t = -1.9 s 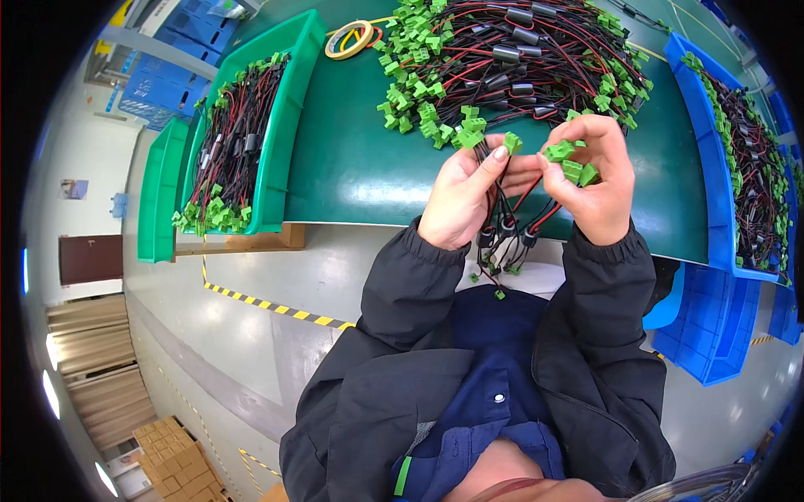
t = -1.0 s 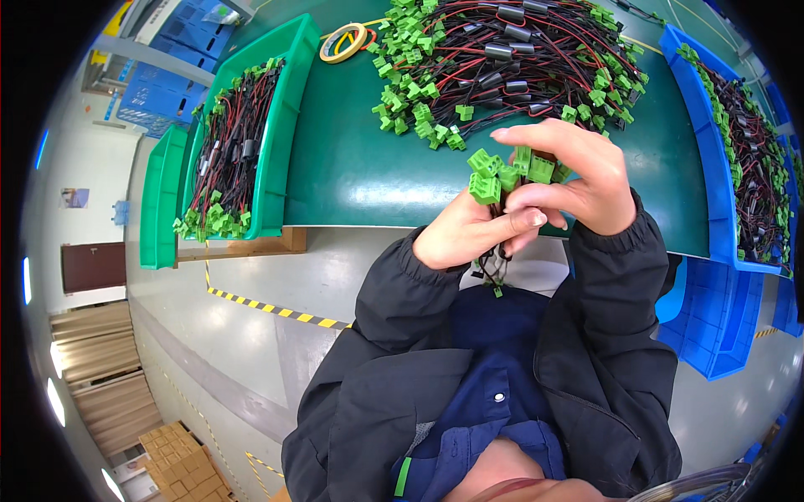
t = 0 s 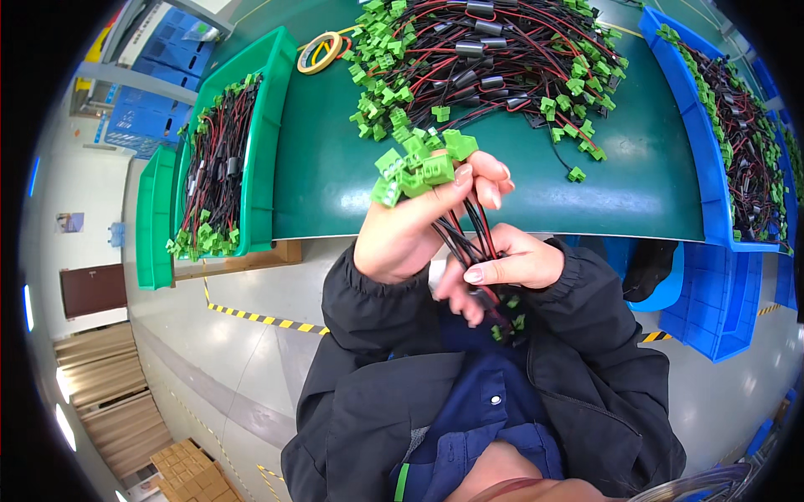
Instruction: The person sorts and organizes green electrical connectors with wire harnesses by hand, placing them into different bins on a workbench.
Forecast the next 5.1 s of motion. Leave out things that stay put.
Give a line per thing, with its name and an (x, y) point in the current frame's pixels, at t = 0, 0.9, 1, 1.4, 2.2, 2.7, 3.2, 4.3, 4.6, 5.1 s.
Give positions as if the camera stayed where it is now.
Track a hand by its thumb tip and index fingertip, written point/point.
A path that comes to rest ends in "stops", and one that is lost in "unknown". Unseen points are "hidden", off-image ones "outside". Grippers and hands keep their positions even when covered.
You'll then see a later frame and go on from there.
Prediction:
bundle of red and black wire harnesses with green connectors: (462, 232) (431, 185) (430, 180) (454, 166) (459, 179) (491, 237) (480, 251) (456, 183) (458, 184) (460, 190)
left hand: (465, 174)/(489, 171) (386, 63)/(396, 45) (384, 58)/(391, 41) (393, 52)/(407, 33) (358, 49)/(389, 19) (378, 54)/(416, 39) (308, 143)/(271, 140) (412, 48)/(441, 34) (395, 47)/(425, 32) (388, 52)/(421, 38)
right hand: (465, 274)/(445, 292) (474, 271)/(457, 291) (478, 266)/(459, 289) (571, 203)/(479, 235) (532, 259)/(521, 257) (529, 256)/(499, 255) (563, 210)/(560, 195) (523, 249)/(532, 256) (538, 274)/(559, 279) (538, 252)/(531, 245)

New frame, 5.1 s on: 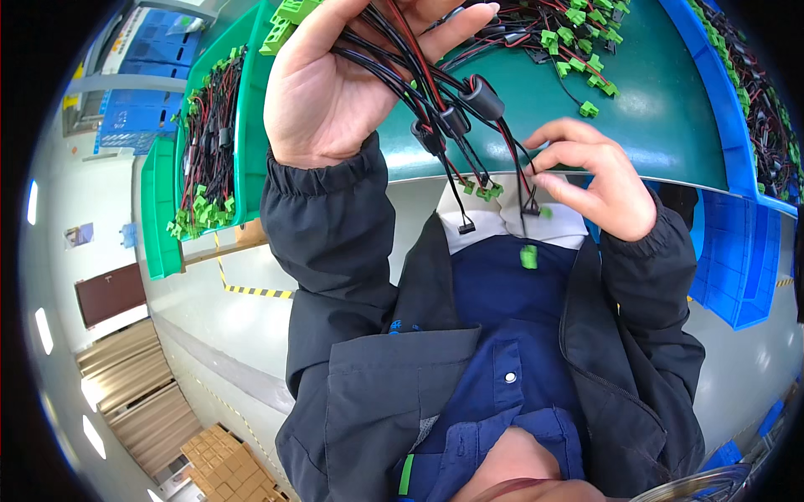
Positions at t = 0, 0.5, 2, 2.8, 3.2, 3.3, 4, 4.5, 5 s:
bundle of red and black wire harnesses with green connectors: (452, 117) (464, 122) (426, 113) (504, 139) (501, 129) (500, 125) (496, 132) (499, 139) (496, 144)
left hand: outside outside outside (484, 38)/(546, 41) (472, 53)/(519, 48) (473, 54)/(513, 44) (448, 56)/(493, 54) (458, 58)/(498, 63) (450, 62)/(498, 67)
right hand: (552, 191)/(544, 184) (548, 164)/(536, 178) (523, 224)/(509, 227) (547, 108)/(539, 97) (507, 100)/(518, 101) (499, 98)/(513, 100) (498, 92)/(491, 105) (503, 89)/(493, 103) (504, 95)/(496, 110)

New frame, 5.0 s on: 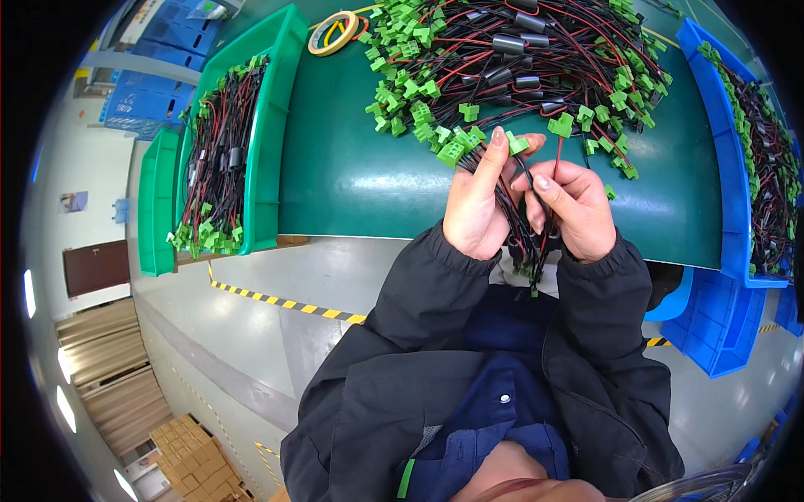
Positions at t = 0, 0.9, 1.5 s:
left hand: (492, 134)/(535, 144) (484, 139)/(523, 147) (474, 135)/(530, 121)
right hand: (537, 177)/(525, 189) (520, 189)/(514, 197) (511, 186)/(513, 171)

